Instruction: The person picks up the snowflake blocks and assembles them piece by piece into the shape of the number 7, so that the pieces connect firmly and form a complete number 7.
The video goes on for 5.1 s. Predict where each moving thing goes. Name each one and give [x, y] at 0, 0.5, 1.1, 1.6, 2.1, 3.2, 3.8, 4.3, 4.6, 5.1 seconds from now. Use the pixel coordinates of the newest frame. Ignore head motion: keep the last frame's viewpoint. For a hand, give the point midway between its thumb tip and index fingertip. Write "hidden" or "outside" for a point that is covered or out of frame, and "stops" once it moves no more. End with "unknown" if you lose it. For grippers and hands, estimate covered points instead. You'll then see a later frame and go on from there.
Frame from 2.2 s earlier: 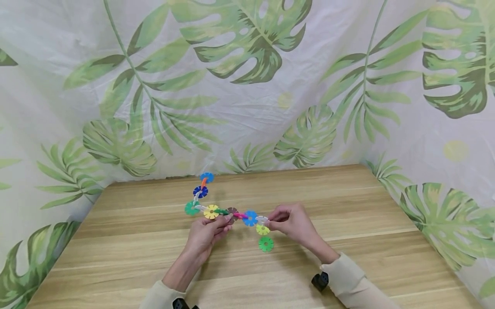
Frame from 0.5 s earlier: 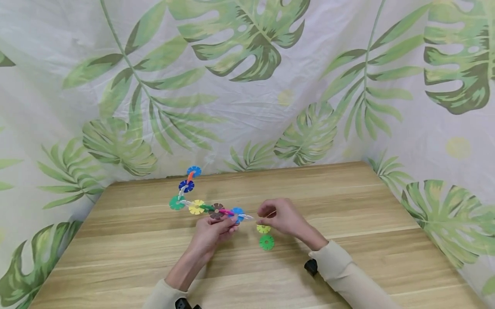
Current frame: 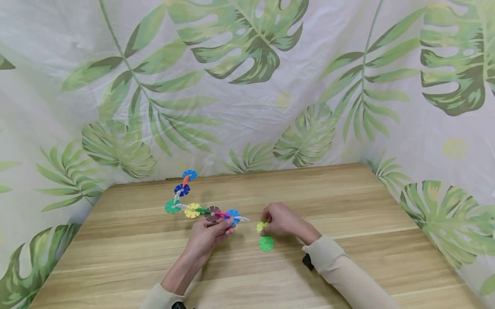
yellow-green snowflake block: [262, 227] [263, 227] [260, 221] [258, 222] [255, 222] [257, 224] [253, 225] [250, 224] [246, 222] [245, 222]
right hand: [253, 229] [254, 228] [254, 217] [253, 218] [250, 219] [251, 222] [247, 222] [248, 223] [254, 235] [256, 243]

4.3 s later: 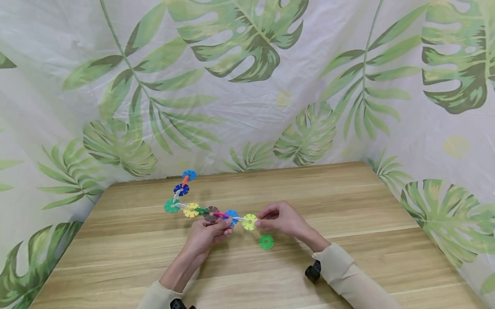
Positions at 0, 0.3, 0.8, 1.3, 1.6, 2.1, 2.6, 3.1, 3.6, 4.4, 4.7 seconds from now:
green snowflake block: [266, 242] [266, 242] [265, 241] [266, 242] [266, 239] [263, 224] [259, 221] stops
right hand: [248, 222] [254, 233] [256, 241] [258, 241] [258, 235] [259, 224] [255, 222] [254, 223] stops

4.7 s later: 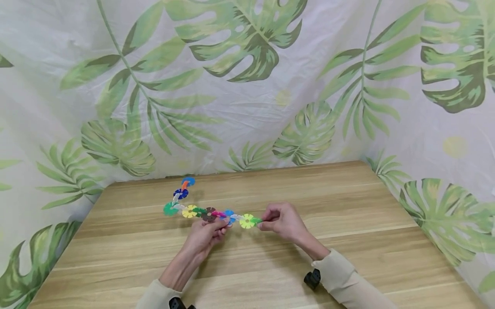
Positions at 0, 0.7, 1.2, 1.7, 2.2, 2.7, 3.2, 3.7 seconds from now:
multicolored snowflake block chain: [210, 214] [237, 221] [250, 223] [253, 218] [261, 220] [263, 225] stops
white snowflake block: [237, 218] [254, 246] [262, 253] [254, 244] [258, 252] [264, 258] [268, 251] [271, 249]
yellow-green snowflake block: [247, 221] [261, 257] [267, 266] [256, 259] [256, 263] [263, 274] [270, 265] [273, 262]
green snowflake block: [257, 221] [269, 268] [272, 280] [256, 273] [254, 280] [264, 289] [272, 281] [276, 276]
left hand: [220, 219] [236, 240] [247, 242] [244, 237] [231, 215] [216, 188] [214, 194] [215, 197]
right hand: [251, 224] [249, 218] [238, 213] [246, 209] [252, 210] [252, 217] [254, 214] [258, 219]

